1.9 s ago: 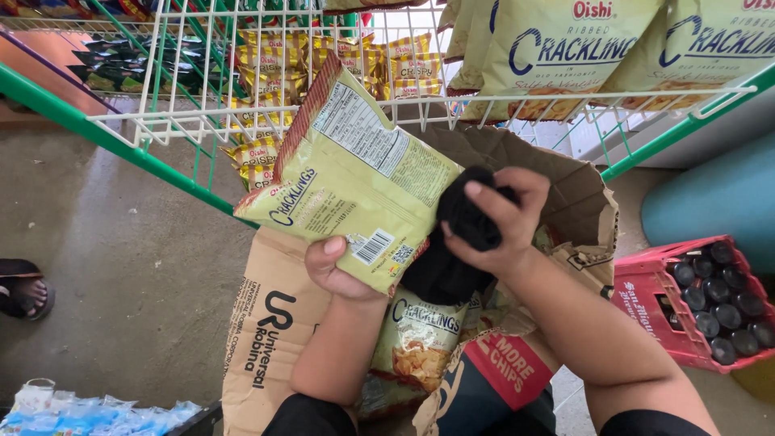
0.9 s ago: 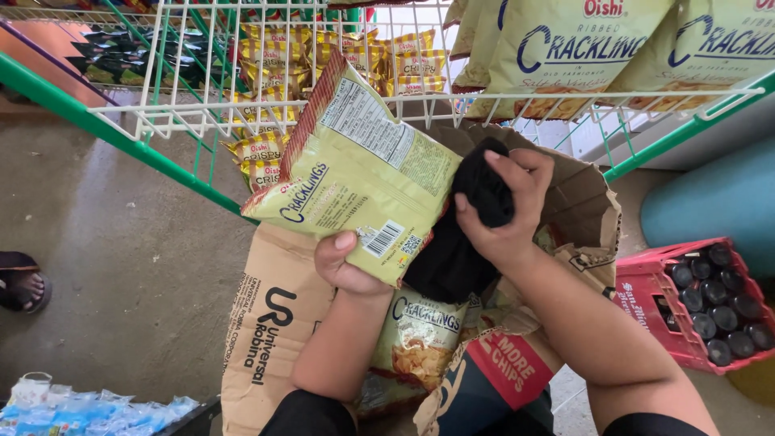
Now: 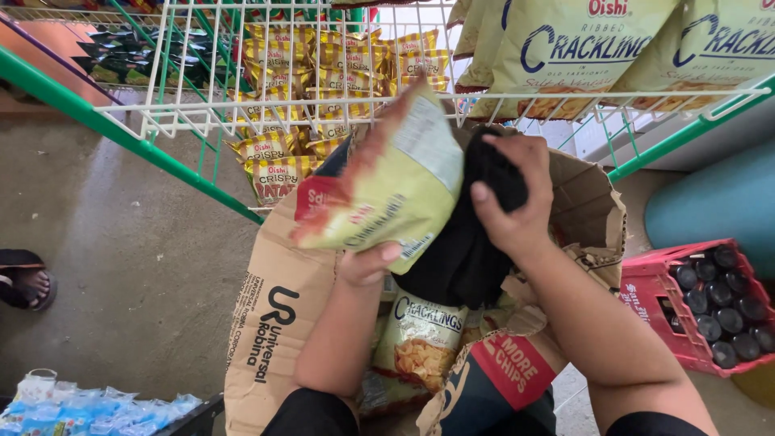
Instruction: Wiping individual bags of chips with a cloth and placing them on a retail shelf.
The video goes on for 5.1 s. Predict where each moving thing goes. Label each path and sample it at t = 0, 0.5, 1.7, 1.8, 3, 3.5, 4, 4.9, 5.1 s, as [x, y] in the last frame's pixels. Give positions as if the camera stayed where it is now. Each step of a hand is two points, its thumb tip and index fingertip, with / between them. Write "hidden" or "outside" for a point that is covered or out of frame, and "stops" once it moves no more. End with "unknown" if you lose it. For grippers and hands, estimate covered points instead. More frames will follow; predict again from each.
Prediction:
yellow Oishi Cracklings chip bag: [390, 179] [417, 202] [453, 192] stops
black cloth: [470, 233] [472, 242] [479, 240] [480, 235] [475, 243] [470, 243] [478, 240] [492, 225] [469, 247]
left hand: [408, 257]/[381, 183] [421, 271]/[397, 155] [440, 250]/[449, 175] [441, 252]/[454, 178] [444, 255]/[451, 174] [442, 254]/[451, 169] stops
right hand: [474, 191]/[491, 137] [473, 191]/[479, 141] [474, 225]/[487, 162] [484, 203]/[496, 149] [459, 241]/[495, 176] [444, 256]/[479, 197] [462, 233]/[490, 168] [496, 192]/[525, 140] [479, 224]/[511, 169]

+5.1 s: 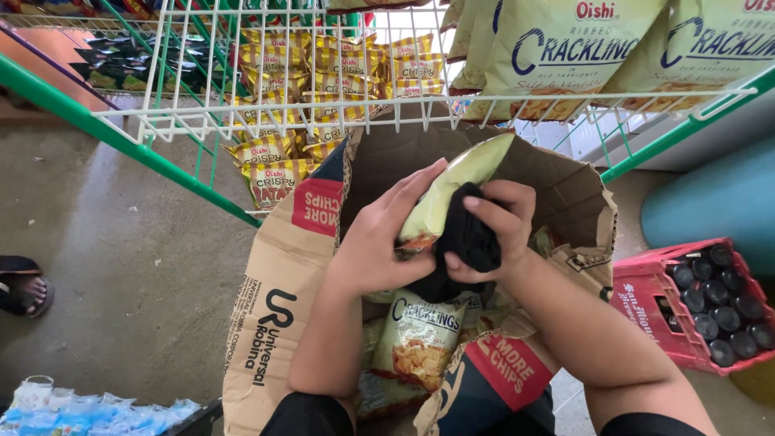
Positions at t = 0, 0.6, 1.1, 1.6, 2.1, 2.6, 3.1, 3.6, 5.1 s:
yellow Oishi Cracklings chip bag: [446, 191] [445, 192] [442, 191] [441, 188] [433, 213] [431, 225] [430, 221] [435, 206] [435, 191]
black cloth: [460, 242] [466, 237] [472, 230] [467, 231] [462, 241] [459, 249] [460, 239] [478, 219] [468, 230]
left hand: [436, 252]/[444, 163] [436, 251]/[444, 165] [433, 251]/[437, 166] [436, 250]/[441, 160] [423, 258]/[440, 177] [421, 254]/[436, 205] [423, 247]/[441, 190] [417, 255]/[438, 179] [422, 248]/[430, 171]
right hand: [470, 219]/[500, 165] [456, 226]/[491, 167] [457, 225]/[491, 165] [446, 232]/[477, 172] [451, 238]/[454, 176] [456, 226]/[447, 180] [448, 226]/[454, 170] [488, 181]/[514, 131] [451, 225]/[484, 164]

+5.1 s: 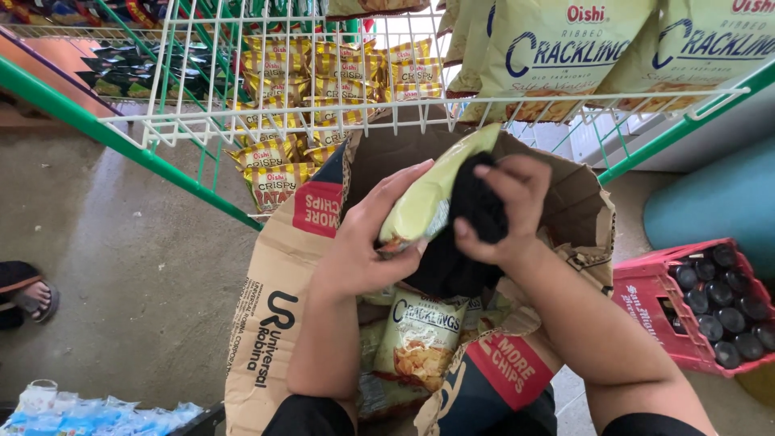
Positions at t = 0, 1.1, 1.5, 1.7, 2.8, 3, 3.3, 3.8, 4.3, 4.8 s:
yellow Oishi Cracklings chip bag: [434, 191] [445, 189] [433, 207] [432, 210] [448, 223] [431, 225] [438, 231] [444, 224] [441, 227] [431, 229]
black cloth: [467, 230] [474, 231] [454, 246] [468, 227] [482, 250] [474, 242] [482, 231] [485, 226] [484, 231] [471, 238]
left hand: [421, 248]/[428, 172] [439, 263]/[449, 171] [438, 244]/[439, 195] [444, 255]/[443, 180] [337, 274]/[449, 202] [353, 228]/[439, 184] [427, 268]/[448, 175] [449, 264]/[452, 164] [443, 273]/[449, 164] [451, 270]/[450, 188]
right hand: [450, 226]/[482, 165] [462, 218]/[492, 157] [453, 246]/[453, 182] [460, 185]/[478, 144] [539, 170]/[503, 139] [507, 188]/[484, 143] [493, 190]/[495, 139] [494, 199]/[498, 144] [493, 205]/[500, 147] [465, 233]/[474, 165]

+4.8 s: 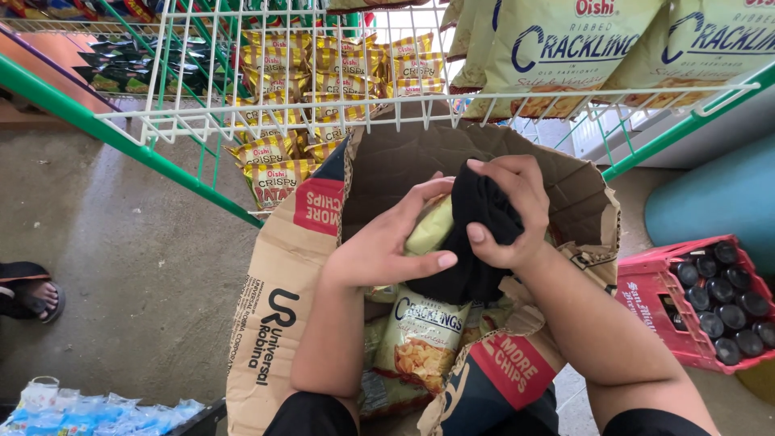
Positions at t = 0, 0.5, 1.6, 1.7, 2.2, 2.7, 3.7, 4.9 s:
yellow Oishi Cracklings chip bag: [431, 225] [429, 226] [397, 217] [376, 223] [428, 243] [417, 259] [405, 201] outside
black cloth: [472, 235] [471, 236] [466, 227] [461, 230] [450, 274] [432, 257] stops
left hand: [452, 267]/[451, 184] [455, 271]/[454, 189] [388, 256]/[401, 196] [354, 276]/[357, 208] [403, 300]/[418, 230] [376, 253]/[362, 178] [382, 218]/[297, 82] outside
right hand: [466, 230]/[475, 160] [467, 227]/[473, 159] [494, 178]/[495, 122] [478, 182]/[465, 138] [465, 207]/[425, 206] [480, 195]/[426, 193] [465, 205]/[487, 112] unknown

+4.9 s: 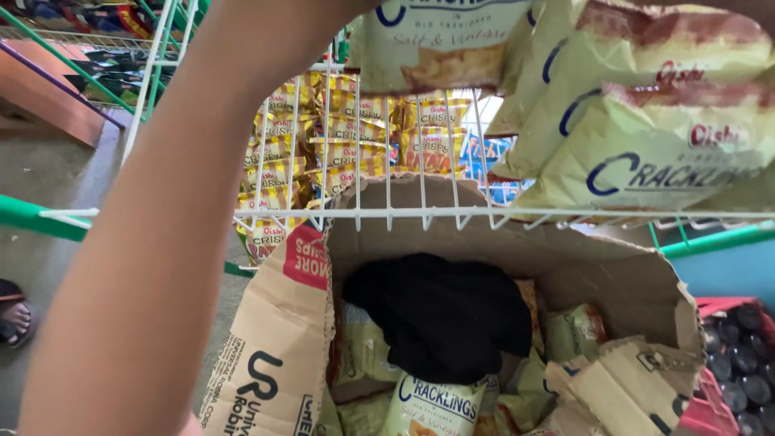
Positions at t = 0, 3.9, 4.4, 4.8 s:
yellow Oishi Cracklings chip bag: [436, 36] [414, 86] stops
left hand: [370, 13]/outside [154, 419]/[169, 413] unknown

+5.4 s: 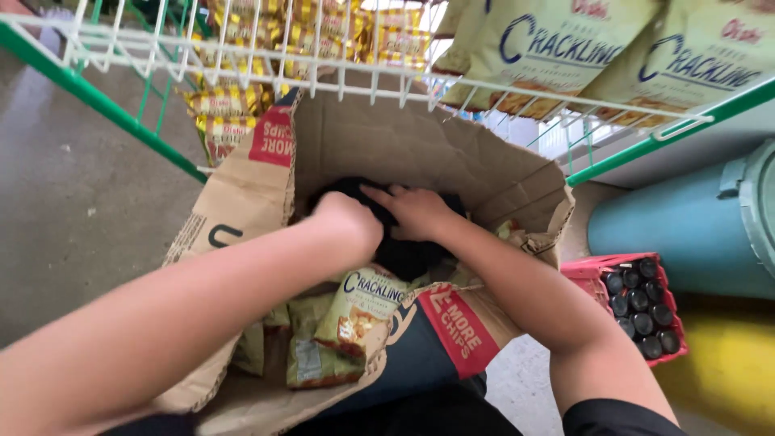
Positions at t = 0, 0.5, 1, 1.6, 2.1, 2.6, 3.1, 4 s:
black cloth: [397, 233] [437, 231] [440, 238] [419, 221] [397, 242] [389, 239] [405, 229] [405, 228]
yellow Oishi Cracklings chip bag: [345, 240] [358, 238] [371, 225] [381, 196] [383, 203] [366, 218] [377, 207] [374, 232]
left hand: [366, 240]/[355, 242] [357, 263]/[365, 229] [368, 229]/[367, 185] [348, 199]/[382, 139] [370, 173]/[391, 146] [356, 179]/[377, 162] [393, 218]/[395, 199] [377, 235]/[390, 213]
right hand: [394, 228]/[366, 185] [422, 215]/[420, 205] [403, 218]/[415, 195] [400, 225]/[418, 185] [376, 250]/[382, 209] [380, 232]/[386, 189] [389, 213]/[394, 173] [389, 211]/[397, 178]

